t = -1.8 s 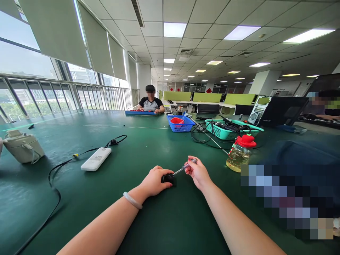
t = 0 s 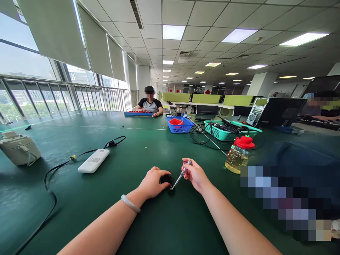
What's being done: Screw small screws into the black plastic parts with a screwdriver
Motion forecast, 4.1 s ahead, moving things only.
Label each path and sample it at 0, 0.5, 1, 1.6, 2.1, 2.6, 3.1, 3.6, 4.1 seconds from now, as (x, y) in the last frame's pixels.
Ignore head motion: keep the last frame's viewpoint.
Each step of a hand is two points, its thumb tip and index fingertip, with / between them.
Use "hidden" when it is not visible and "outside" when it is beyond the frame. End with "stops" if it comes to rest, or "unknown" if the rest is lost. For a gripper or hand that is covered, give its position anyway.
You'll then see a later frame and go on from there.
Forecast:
small clear-handled screwdriver: (182, 174) (180, 168) (176, 170) (179, 168) (178, 169) (180, 168) (180, 169) (174, 173) (175, 173)
right hand: (182, 162)/(183, 160) (178, 163)/(178, 156) (173, 170)/(171, 161) (177, 165)/(177, 161) (177, 165)/(176, 161) (180, 163)/(180, 160) (180, 164)/(181, 160) (172, 174)/(170, 169) (171, 173)/(168, 170)

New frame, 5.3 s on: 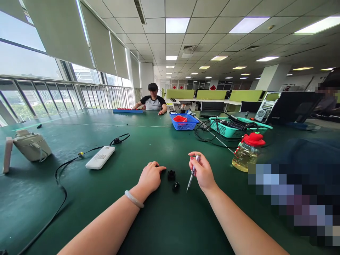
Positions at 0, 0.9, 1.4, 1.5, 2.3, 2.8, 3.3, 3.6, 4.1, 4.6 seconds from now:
black plastic adapter housing: (159, 169) (153, 174) (150, 178) (150, 178) hidden hidden (111, 188) hidden hidden hidden
black plastic socket insert: (171, 175) (171, 175) (173, 179) (173, 179) (172, 178) (173, 181) (144, 187) (129, 185) (105, 182) (84, 182)
left hand: (159, 173)/(166, 169) (177, 187)/(175, 169) (171, 189)/(177, 172) (170, 190)/(177, 172) (178, 183)/(175, 169) (176, 185)/(176, 178) (119, 189)/(120, 172) (147, 197)/(153, 182) (107, 183)/(110, 182) (81, 175)/(88, 167)

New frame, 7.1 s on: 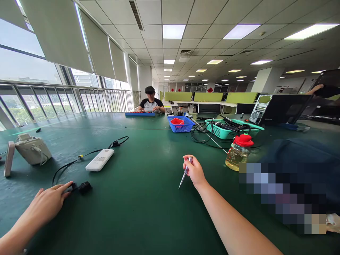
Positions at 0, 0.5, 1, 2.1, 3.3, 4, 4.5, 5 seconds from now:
small clear-handled screwdriver: (185, 172) (185, 172) (185, 173) (187, 162) (185, 163) (186, 162) (186, 162) (181, 156)
black plastic adapter housing: (72, 188) (89, 183) (86, 184) (172, 171) (169, 172) stops
left hand: (68, 188)/(73, 182) (88, 185)/(91, 177) (87, 183)/(87, 178) (173, 175)/(176, 166) (173, 177)/(174, 170) stops
right hand: (183, 157)/(184, 159) (183, 157)/(184, 158) (183, 157)/(184, 159) (183, 159)/(183, 156) (188, 158)/(188, 154) (190, 156)/(190, 153) (189, 156)/(189, 153) (181, 149)/(183, 142)

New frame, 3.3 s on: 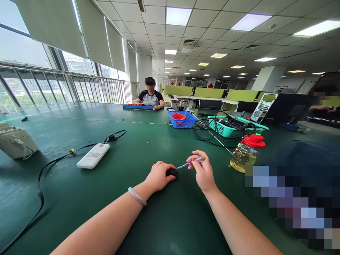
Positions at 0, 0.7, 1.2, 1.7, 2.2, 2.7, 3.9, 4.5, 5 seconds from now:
small clear-handled screwdriver: (190, 164) (190, 163) (190, 162) (184, 154) (187, 156) (186, 157) stops
right hand: (194, 158)/(193, 154) (196, 156)/(195, 152) (194, 156)/(194, 152) (185, 147)/(187, 139) (191, 150)/(190, 142) (189, 149)/(191, 142) (189, 151)/(191, 146) (188, 152)/(190, 149) (189, 152)/(191, 150)

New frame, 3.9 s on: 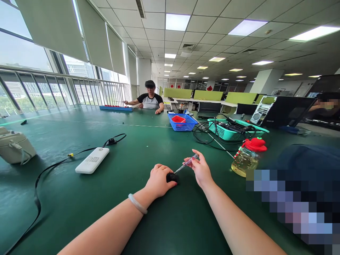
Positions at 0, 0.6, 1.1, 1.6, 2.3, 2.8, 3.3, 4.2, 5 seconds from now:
right hand: (190, 156)/(192, 151) (189, 157)/(191, 153) (190, 156)/(192, 154) (190, 156)/(192, 154) (188, 157)/(188, 151) (177, 167)/(176, 162) (188, 159)/(188, 154) (189, 161)/(187, 153) (182, 167)/(178, 159)

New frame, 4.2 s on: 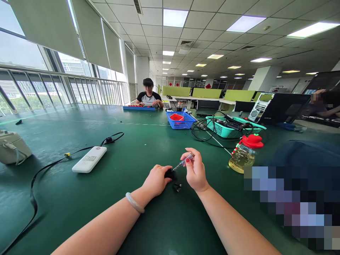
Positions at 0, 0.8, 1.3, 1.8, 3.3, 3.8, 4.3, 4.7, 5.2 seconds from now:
small clear-handled screwdriver: (183, 161) (179, 164) (179, 163) (190, 165) (189, 171) (186, 170) stops
black plastic adapter housing: (169, 174) (170, 174) (170, 173) (163, 167) hidden hidden hidden hidden hidden
black plug piece with metal prongs: (176, 187) (176, 187) (176, 187) (176, 187) (168, 195) hidden hidden hidden hidden
black plastic socket insert: hidden hidden hidden (170, 174) (165, 185) (99, 180) (92, 181) (87, 182) (79, 183)
left hand: (169, 179)/(173, 168) (170, 179)/(174, 171) (169, 177)/(173, 167) (158, 170)/(166, 161) (169, 198)/(170, 194) (100, 189)/(103, 184) (82, 189)/(89, 183) (79, 189)/(87, 174) (74, 186)/(81, 172)
right hand: (186, 159)/(184, 151) (179, 164)/(175, 157) (181, 160)/(178, 155) (194, 155)/(195, 150) (188, 155)/(189, 154) (187, 157)/(186, 155) stops

